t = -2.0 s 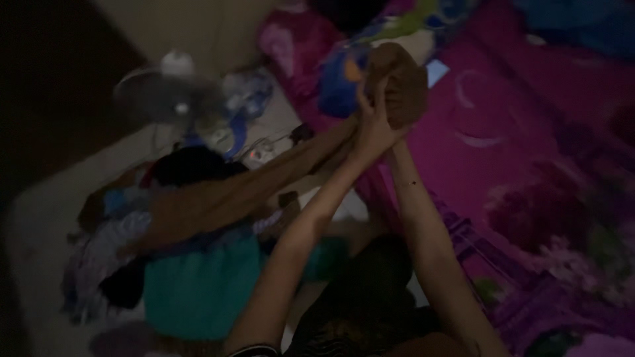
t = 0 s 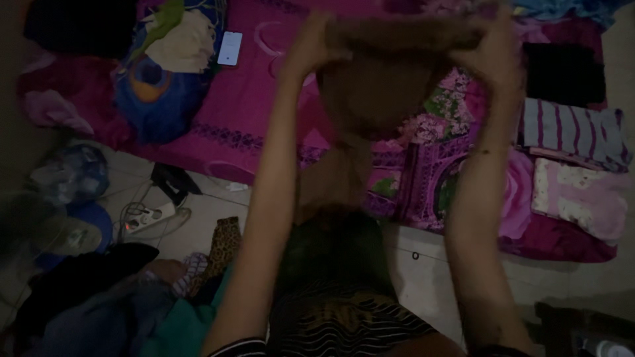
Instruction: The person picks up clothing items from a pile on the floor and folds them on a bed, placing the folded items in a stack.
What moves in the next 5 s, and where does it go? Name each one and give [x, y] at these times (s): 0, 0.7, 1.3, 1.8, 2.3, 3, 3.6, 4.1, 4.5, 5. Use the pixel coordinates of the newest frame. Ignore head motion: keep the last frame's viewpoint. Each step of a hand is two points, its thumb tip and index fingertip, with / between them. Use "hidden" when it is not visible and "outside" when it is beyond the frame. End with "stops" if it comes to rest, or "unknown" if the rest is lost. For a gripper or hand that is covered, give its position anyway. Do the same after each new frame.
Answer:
brown skirt: [362, 109] [355, 165] outside [379, 4] [366, 68] [350, 116] [345, 134] [345, 138] stops
left hand: [340, 57]/[326, 17] [330, 111]/[322, 109] outside [331, 60]/[330, 48] [322, 155]/[326, 139] [306, 190]/[315, 175] [300, 213]/[310, 197] [298, 222]/[309, 205] [291, 230]/[304, 211] [290, 228]/[303, 212]
right hand: [452, 35]/[469, 3] [405, 125]/[420, 117] outside [418, 82]/[415, 51] [386, 168]/[382, 154] [377, 208]/[377, 201] [371, 229]/[371, 221] [368, 238]/[371, 233] [367, 243]/[367, 236] [365, 242]/[365, 233]

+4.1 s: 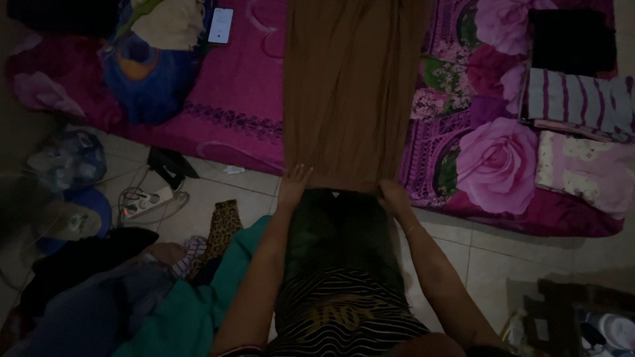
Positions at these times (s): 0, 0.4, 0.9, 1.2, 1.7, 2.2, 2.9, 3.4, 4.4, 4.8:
brown skirt: [350, 87] [348, 89] [349, 89] [351, 71] [352, 62] [353, 49] [349, 51] [348, 45] [350, 27] [346, 50]
left hand: [303, 180]/[314, 162] [296, 190]/[309, 169] [295, 187]/[308, 170] [305, 162]/[305, 158] [309, 75]/[312, 67] outside [343, 19]/outside [333, 46]/[330, 30] [292, 78]/[303, 55] [290, 99]/[299, 74]
right hand: [377, 193]/[380, 187] [376, 199]/[376, 190] [374, 197]/[374, 187] [383, 159]/[387, 144] [404, 77]/[411, 72] outside [380, 23]/[387, 4] [379, 49]/[390, 28] [391, 77]/[385, 59] [399, 106]/[390, 87]

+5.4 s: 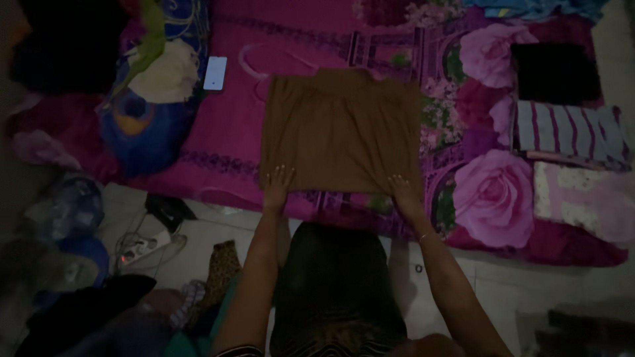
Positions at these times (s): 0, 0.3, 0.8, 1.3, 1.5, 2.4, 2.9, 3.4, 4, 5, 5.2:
brown skirt: [341, 133] [338, 139] [338, 142] [335, 142] [339, 135] [330, 125] [333, 118] [334, 128] [336, 127] [338, 106] [337, 106]
left hand: [285, 186]/[295, 162] [282, 194]/[291, 169] [278, 194]/[291, 171] [269, 186]/[270, 162] [267, 161]/[269, 149] [261, 93]/[268, 94] [310, 94]/[310, 88] [320, 110]/[323, 104] [317, 104]/[308, 97] [343, 106]/[337, 88] [349, 113]/[345, 95]
right hand: [394, 193]/[387, 174] [393, 198]/[385, 179] [397, 204]/[385, 186] [401, 192]/[394, 172] [409, 170]/[404, 164] [397, 110]/[396, 113] [358, 109]/[363, 98] [344, 112]/[342, 104] [349, 105]/[355, 100] [392, 136]/[393, 152] [389, 123]/[375, 130]

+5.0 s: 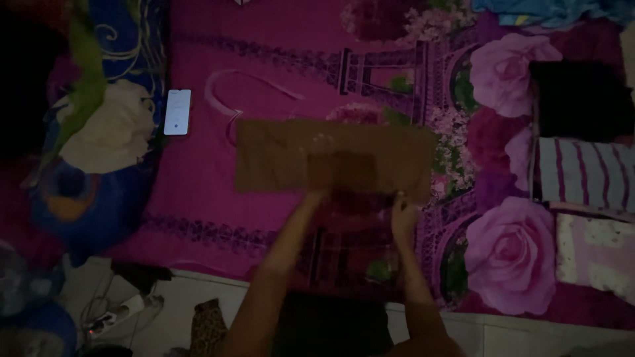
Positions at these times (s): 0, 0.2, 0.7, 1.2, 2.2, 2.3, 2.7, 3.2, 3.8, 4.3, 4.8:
brown skirt: [334, 160] [334, 160] [339, 158] [351, 161] [308, 165] [306, 164] [301, 154] [300, 161] [298, 161] [304, 162] [308, 159]
left hand: [341, 164]/[333, 144] [348, 168]/[344, 149] [342, 198]/[340, 165] [337, 194]/[341, 165] [264, 151]/[278, 150] [284, 153]/[287, 153] [269, 146]/[269, 137] [333, 141]/[333, 130] [347, 123]/[345, 120] [329, 150]/[329, 135] [272, 160]/[267, 141]
right hand: [397, 195]/[397, 208] [394, 183]/[378, 184] [410, 172]/[396, 165] [434, 175]/[425, 163] [301, 197]/[293, 180] [300, 200]/[291, 180] [285, 186]/[274, 165] [344, 165]/[351, 160] [338, 186]/[350, 179] [351, 177]/[361, 179] [322, 166]/[338, 145]

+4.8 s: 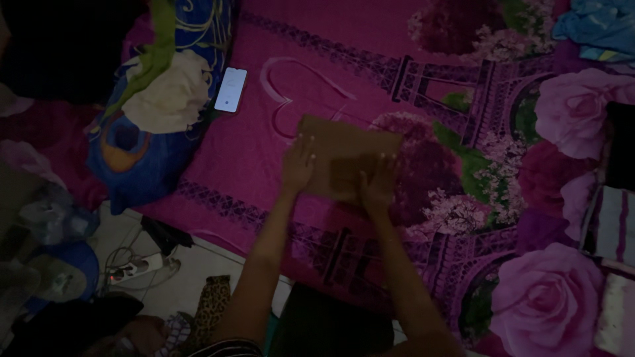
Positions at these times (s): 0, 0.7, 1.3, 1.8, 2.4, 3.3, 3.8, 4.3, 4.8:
brown skirt: [347, 162] [359, 173] [383, 215] [380, 223] [377, 220] [381, 221] [380, 221] [383, 215] [379, 229]
left hand: [312, 155]/[311, 136] [321, 159]/[316, 160] [342, 210]/[323, 196] [384, 245]/[382, 223] [350, 251]/[326, 211] [332, 255]/[312, 223] [327, 233]/[318, 222] [358, 202]/[352, 194] [350, 215]/[358, 217]
right hand: [361, 171]/[382, 153] [407, 178]/[395, 177] [438, 238]/[441, 232] [386, 240]/[406, 218] [383, 261]/[430, 241] [402, 281]/[444, 263] [422, 262]/[442, 252] [442, 219]/[429, 212] [435, 231]/[419, 222]

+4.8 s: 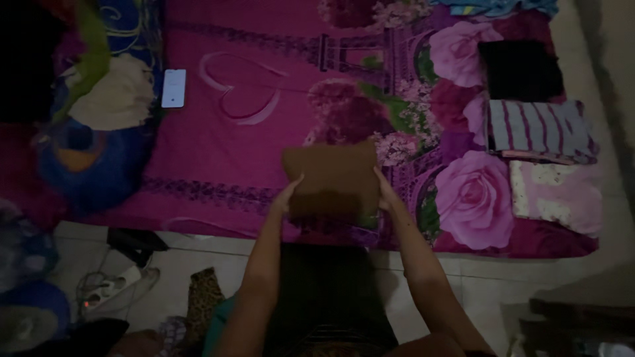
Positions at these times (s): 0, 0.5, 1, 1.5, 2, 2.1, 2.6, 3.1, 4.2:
brown skirt: [332, 179] [362, 158] [451, 100] [516, 64] [516, 68] [517, 66] [518, 69] [517, 71] [541, 52]
left hand: [304, 171]/[313, 178] [329, 148]/[345, 156] [422, 73]/[426, 87] [511, 21]/[502, 36] [537, 54]/[542, 39] [536, 71]/[542, 53] [539, 81]/[550, 60] [496, 88]/[494, 69] [400, 93]/[392, 75]
right hand: [375, 163]/[363, 166] [408, 149]/[389, 153] [508, 104]/[481, 107] [565, 80]/[539, 80] [527, 82]/[511, 81] [528, 84]/[515, 82] [534, 78]/[552, 72] [529, 80]/[548, 77] [493, 110]/[494, 101]

